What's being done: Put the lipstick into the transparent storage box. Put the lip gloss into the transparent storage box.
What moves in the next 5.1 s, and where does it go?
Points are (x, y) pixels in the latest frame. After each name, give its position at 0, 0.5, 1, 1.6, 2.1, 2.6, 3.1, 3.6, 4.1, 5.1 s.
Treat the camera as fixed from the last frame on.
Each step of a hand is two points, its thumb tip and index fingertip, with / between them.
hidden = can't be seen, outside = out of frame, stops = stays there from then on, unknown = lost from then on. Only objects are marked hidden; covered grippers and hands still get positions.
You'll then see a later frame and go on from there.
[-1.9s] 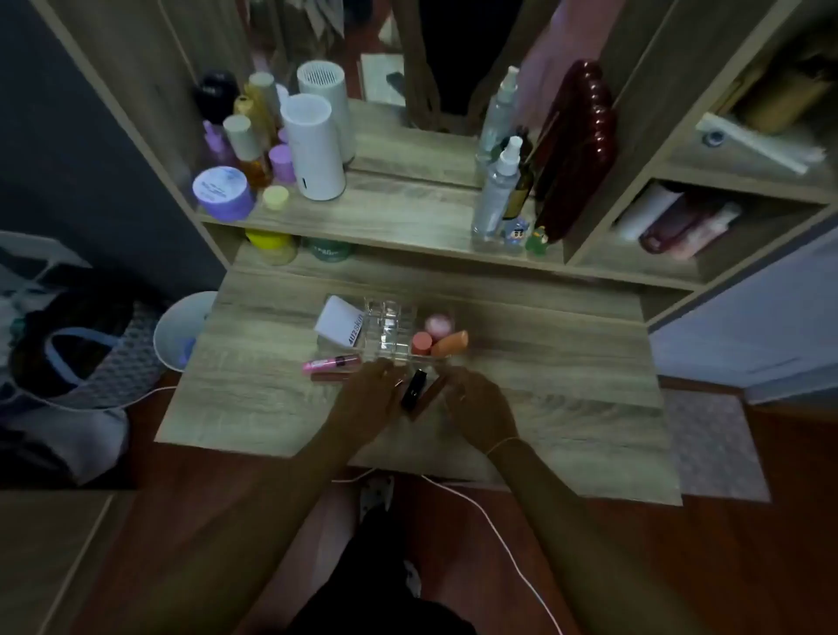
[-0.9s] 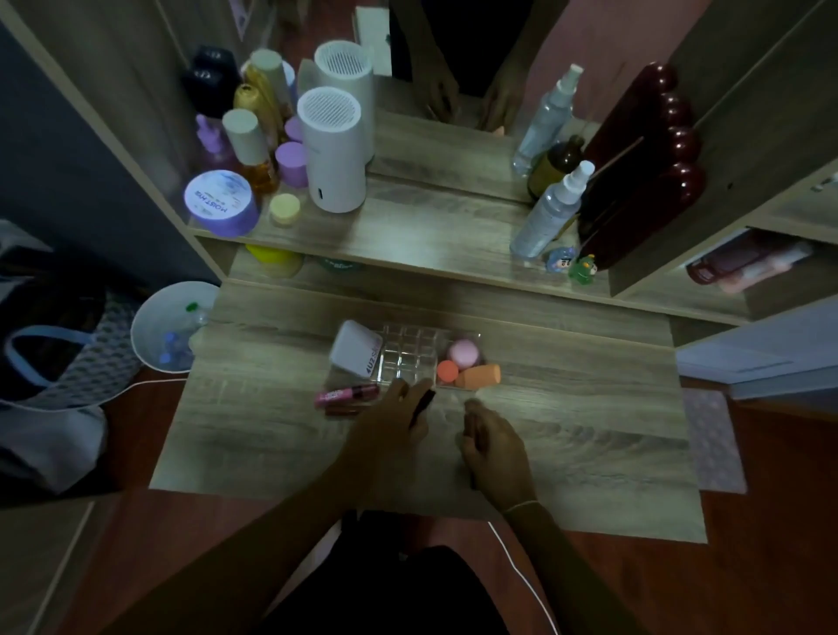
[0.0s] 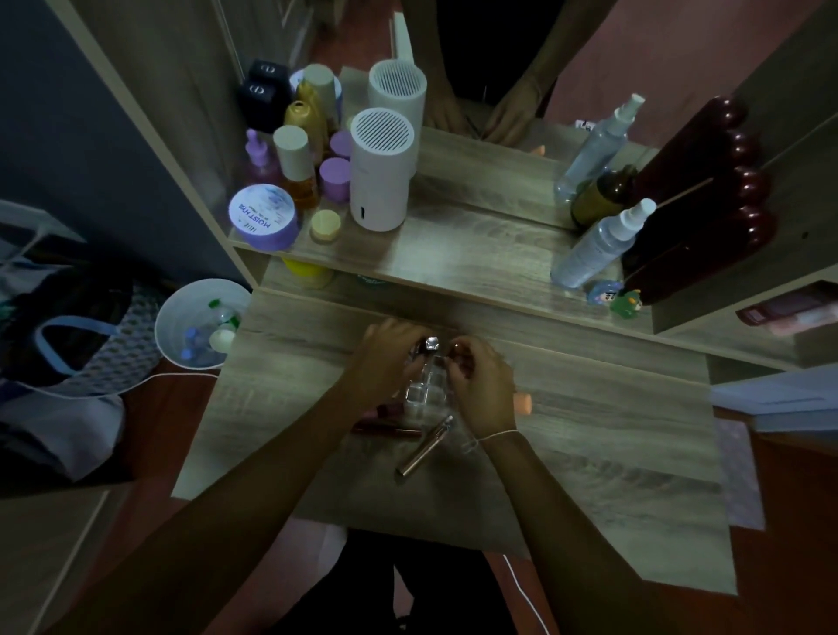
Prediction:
pink lip gloss tube: (388, 410) (388, 410) (388, 410) (388, 410) (388, 410) (374, 414) (374, 408) (368, 381) (406, 359) (415, 367)
long reddish-brown lip gloss tube: (388, 431) (388, 431) (388, 431) (388, 431) (388, 431) (385, 431) (386, 428) (449, 396) (501, 392) (468, 362)
left hand: (422, 354)/(428, 334) (418, 360)/(423, 339) (420, 359)/(424, 337) (408, 365)/(411, 337) (362, 393)/(364, 380) (360, 427)/(359, 411) (359, 415)/(359, 401) (369, 395)/(369, 382) (418, 370)/(415, 354) (424, 366)/(415, 357)
right hand: (451, 364)/(450, 347) (448, 366)/(445, 347) (448, 369)/(444, 345) (450, 369)/(448, 346) (436, 412)/(445, 396) (402, 441)/(408, 421) (402, 430)/(403, 417) (467, 411)/(465, 402) (504, 393)/(507, 382) (464, 364)/(462, 349)

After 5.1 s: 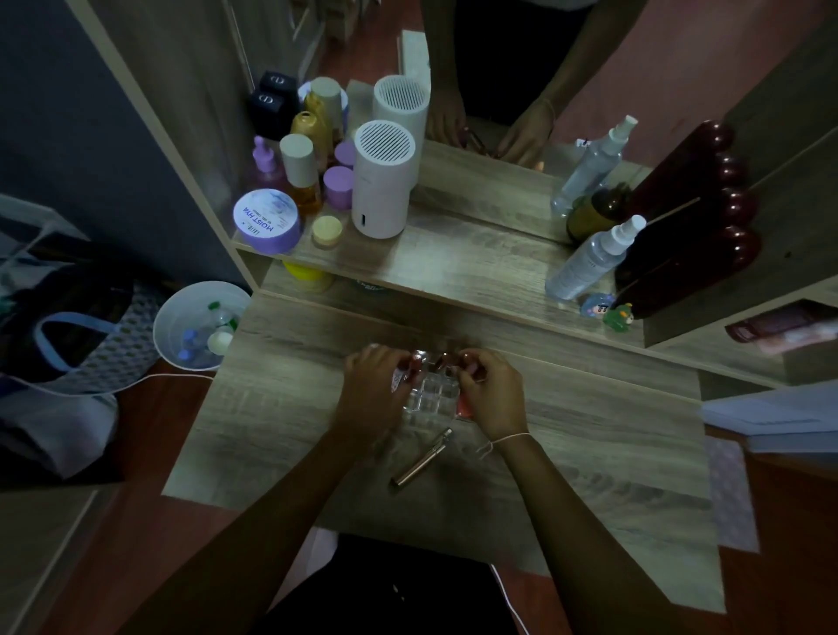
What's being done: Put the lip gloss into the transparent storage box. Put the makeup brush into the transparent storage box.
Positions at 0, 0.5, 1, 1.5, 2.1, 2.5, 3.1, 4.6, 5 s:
rose-gold makeup brush: (422, 458) (422, 458) (422, 458) (422, 458) (436, 473) (462, 468) (451, 398) (432, 380) (437, 380)
left hand: (418, 372)/(410, 363) (410, 381)/(410, 372) (410, 384)/(411, 372) (398, 402)/(396, 380) (379, 469)/(375, 420) (385, 486)/(387, 430) (387, 472)/(380, 423) (385, 490)/(363, 436) (389, 492)/(366, 434)
right hand: (458, 371)/(457, 357) (460, 377)/(456, 362) (459, 377)/(457, 359) (456, 430)/(457, 433) (424, 453)/(441, 462) (458, 452)/(465, 445) (442, 396)/(449, 385) (436, 385)/(440, 376) (444, 435)/(450, 423)

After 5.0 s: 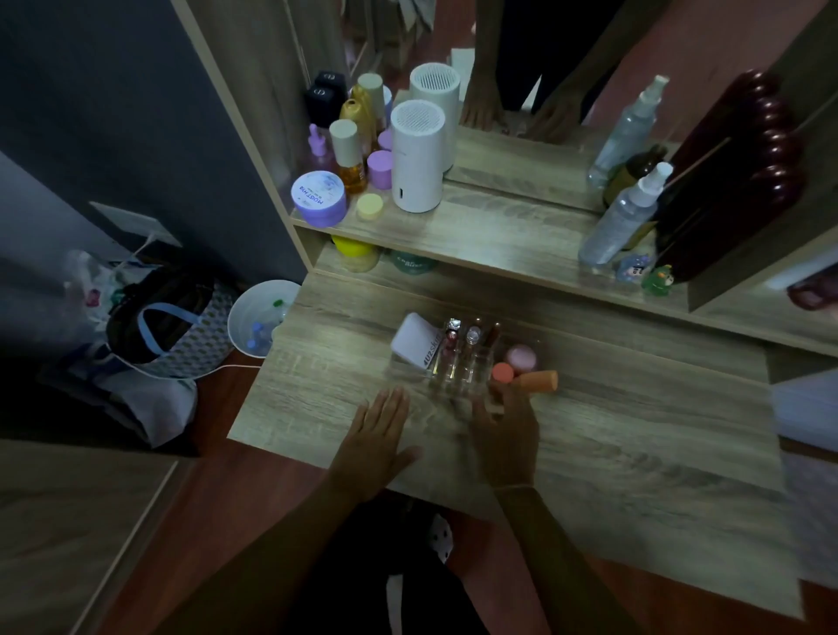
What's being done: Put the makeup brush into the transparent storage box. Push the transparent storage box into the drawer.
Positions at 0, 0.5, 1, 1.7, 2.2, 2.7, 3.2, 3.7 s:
transparent storage box with cosmetics: (470, 357) (470, 357) (465, 349) (469, 351) (517, 368) (586, 387) (646, 393) (670, 390)
left hand: (422, 448)/(403, 397) (417, 384)/(392, 337) (419, 378)/(404, 322) (428, 382)/(400, 324) (474, 401)/(449, 334) (532, 424)/(518, 351) (590, 430)/(580, 357) (616, 430)/(605, 359)
right hand: (475, 396)/(482, 386) (490, 412)/(529, 391) (487, 393)/(513, 376) (496, 405)/(519, 401) (539, 436)/(566, 419) (604, 457)/(645, 438) (660, 456)/(710, 447) (687, 450)/(737, 437)

